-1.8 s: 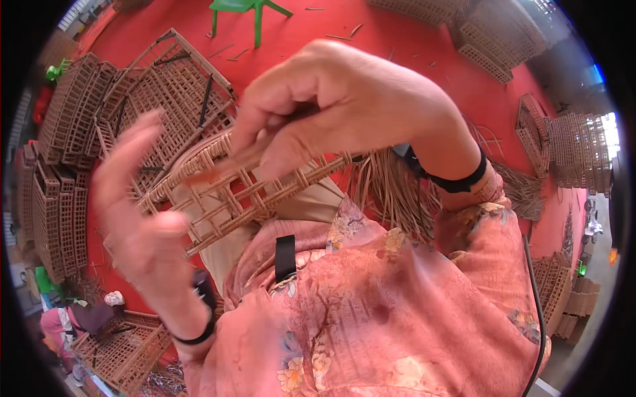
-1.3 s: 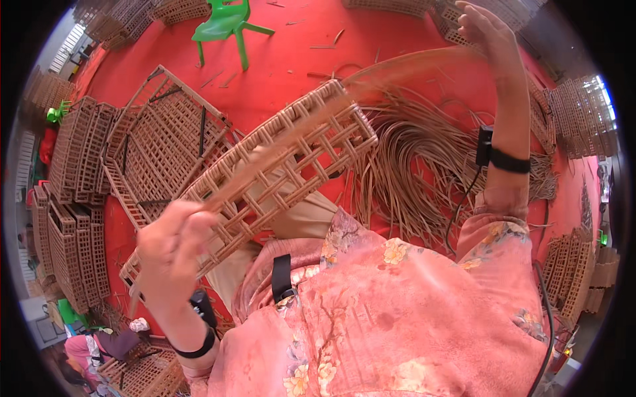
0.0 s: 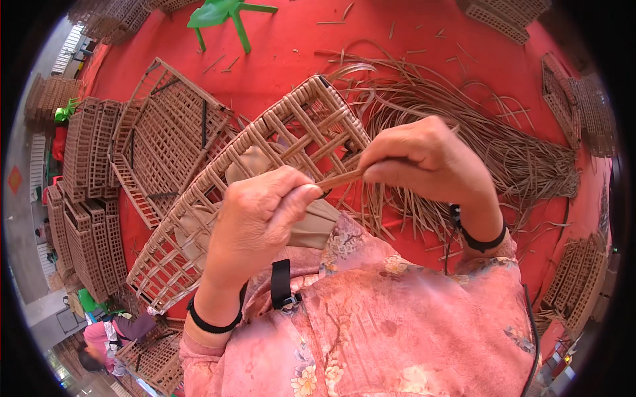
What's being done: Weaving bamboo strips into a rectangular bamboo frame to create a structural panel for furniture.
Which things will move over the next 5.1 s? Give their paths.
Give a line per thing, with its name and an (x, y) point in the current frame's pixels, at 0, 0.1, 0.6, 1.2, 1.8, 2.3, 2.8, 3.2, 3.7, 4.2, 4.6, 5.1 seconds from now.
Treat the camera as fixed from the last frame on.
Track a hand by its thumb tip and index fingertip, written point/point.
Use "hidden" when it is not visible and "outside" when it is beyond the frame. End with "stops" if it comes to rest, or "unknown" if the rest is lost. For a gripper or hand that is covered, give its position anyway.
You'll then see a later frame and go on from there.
long narrow woven lattice panel: (237, 181) (237, 181) (237, 181) (237, 181) (237, 181) (237, 181) (237, 181) (237, 181) (235, 196) stops
long flat bamboo strip: (343, 179) (343, 171) (330, 107) (319, 113) (319, 112) (346, 89) (328, 102) (322, 98) (320, 93) (313, 98) (306, 103) (311, 106)
left hand: (312, 190)/(307, 193) (319, 181)/(316, 186) (292, 137)/(292, 127) (297, 123)/(287, 113) (295, 122)/(287, 114) (293, 122)/(289, 118) (311, 109)/(307, 100) (286, 110)/(287, 101) (285, 116)/(284, 113) (275, 134)/(270, 127) (277, 137)/(264, 124) (279, 143)/(268, 131)
right hand: (368, 175)/(369, 167) (363, 166)/(367, 159) (359, 93)/(365, 87) (338, 96)/(342, 89) (339, 96)/(343, 87) (372, 77)/(374, 75) (340, 92)/(338, 88) (352, 85)/(353, 90) (353, 74)/(357, 76) (341, 78)/(350, 82) (332, 83)/(339, 85) (344, 82)/(352, 85)

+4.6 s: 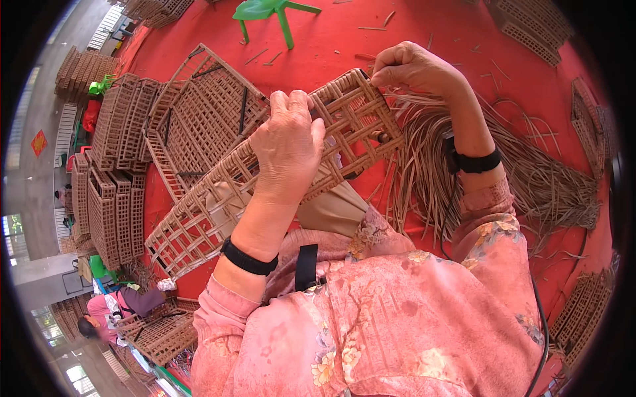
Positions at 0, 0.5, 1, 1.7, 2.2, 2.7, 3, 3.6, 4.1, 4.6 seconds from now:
long narrow woven lattice panel: (268, 169) (267, 170) (266, 169) (269, 173) (266, 173) (263, 175) (260, 178) (258, 182) (255, 186) (254, 188)
long flat bamboo strip: (348, 95) (352, 98) (353, 100) (349, 103) (345, 103) (334, 112) (331, 111) (321, 119) (311, 126) (316, 122)
left hand: (318, 122)/(308, 109) (320, 126)/(311, 115) (321, 124)/(313, 119) (297, 125)/(290, 131) (296, 131)/(292, 130) (279, 151)/(273, 142) (281, 151)/(276, 141) (255, 162)/(254, 156) (250, 174)/(243, 160) (255, 172)/(249, 156)
right hand: (372, 81)/(378, 83) (383, 81)/(390, 85) (383, 80)/(391, 85) (400, 82)/(405, 84) (394, 74)/(400, 78) (380, 82)/(385, 84) (388, 81)/(393, 84) (403, 76)/(410, 81) (384, 85)/(383, 76) (423, 79)/(425, 81)

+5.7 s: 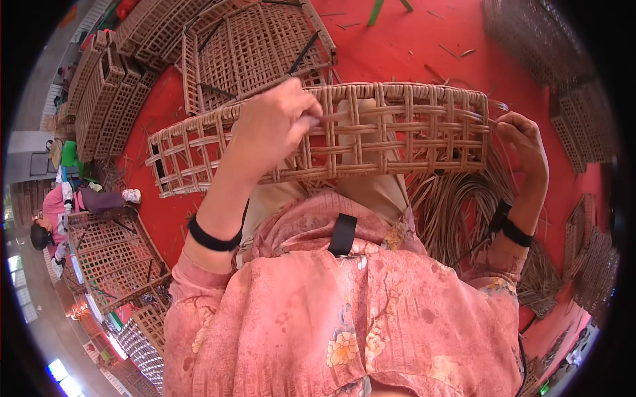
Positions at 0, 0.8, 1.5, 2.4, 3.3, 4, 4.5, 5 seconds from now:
long narrow woven lattice panel: (320, 133) (319, 134) (309, 136) (306, 137) (295, 134) (227, 153) (229, 156) (254, 140)
long flat bamboo strip: (397, 109) (386, 108) (370, 104) (346, 107) (326, 104) (158, 145) (192, 136) (206, 136)
left hand: (310, 121)/(313, 112) (286, 121)/(280, 113) (258, 119)/(253, 121) (219, 131)/(218, 124) (214, 126)/(202, 123) (116, 156)/(113, 159) (179, 133)/(178, 131) (190, 137)/(179, 133)
right hand: (499, 123)/(496, 125) (491, 120)/(492, 115) (506, 124)/(505, 128) (506, 125)/(506, 126) (490, 111)/(492, 90) (190, 131)/(187, 100) (199, 138)/(207, 131) (218, 133)/(232, 129)

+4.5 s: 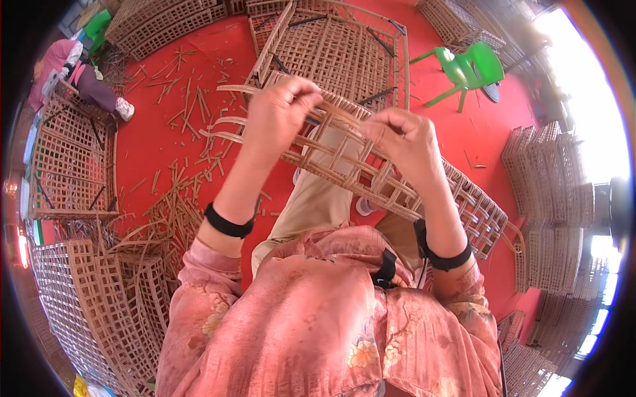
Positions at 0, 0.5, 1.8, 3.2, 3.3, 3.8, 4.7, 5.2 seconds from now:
long narrow woven lattice panel: (366, 159) (376, 158) (367, 155) (362, 157) (361, 156) (367, 153) (415, 185) (407, 184)
long flat bamboo strip: (340, 113) (332, 119) (302, 102) (302, 103) (301, 103) (289, 100) (178, 75) (257, 85)
left hand: (319, 97)/(316, 93) (310, 106)/(300, 92) (281, 90)/(264, 93) (276, 93)/(274, 91) (277, 88)/(276, 87) (269, 87)/(255, 97) (132, 48)/(124, 53) (247, 58)/(243, 67)
right hand: (363, 125)/(363, 124) (356, 129)/(360, 133) (324, 104)/(329, 110) (327, 104)/(335, 111) (324, 105)/(333, 113) (312, 104)/(323, 111) (364, 211)/(365, 193) (470, 204)/(479, 189)

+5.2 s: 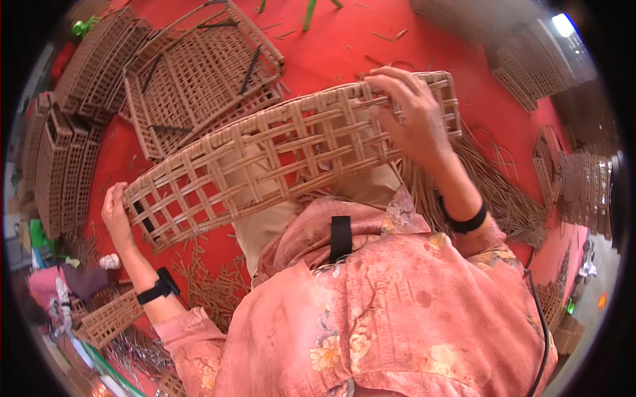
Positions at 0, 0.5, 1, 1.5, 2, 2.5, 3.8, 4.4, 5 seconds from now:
long narrow woven lattice panel: (293, 154) (279, 157) (277, 158) (264, 160) (249, 161) (236, 167) (226, 174) (224, 182) (229, 176)
long flat bamboo strip: (144, 187) (132, 196) (143, 191) (146, 182) (149, 177) (142, 182) (146, 175) (150, 182) (152, 170)
left hand: (117, 184)/(125, 187) (104, 180)/(102, 182) (114, 178)/(113, 182) (119, 177)/(118, 177) (122, 174)/(122, 174) (107, 169)/(105, 167) (118, 167)/(118, 166) (161, 184)/(150, 164) (144, 172)/(145, 163)
right hand: (381, 104)/(375, 82) (364, 99)/(347, 80) (287, 120)/(273, 111) (274, 133)/(263, 110) (235, 138)/(226, 119) (212, 145)/(206, 135) (179, 159)/(181, 145) (173, 167)/(173, 159) (166, 169)/(160, 157)

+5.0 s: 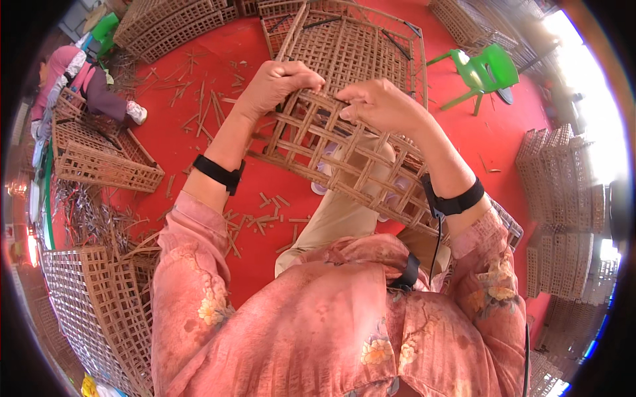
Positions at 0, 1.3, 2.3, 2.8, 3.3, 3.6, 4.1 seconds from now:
long narrow woven lattice panel: (378, 169) (422, 192) (422, 191) (429, 194) (432, 195) (431, 197) (448, 207)
long flat bamboo strip: (323, 96) (426, 157) (423, 153) (430, 156) (435, 157) (439, 164) (468, 185)
left hand: (317, 90)/(319, 84) (408, 156)/(418, 137) (391, 147)/(407, 133) (383, 134)/(394, 125) (369, 130)/(384, 118) (421, 151)/(431, 137) (457, 183)/(466, 173)
right hand: (342, 111)/(338, 97) (455, 185)/(458, 166) (453, 180)/(453, 167) (484, 207)/(487, 191) (482, 201)/(485, 186) (484, 200)/(484, 188) (492, 217)/(499, 199)

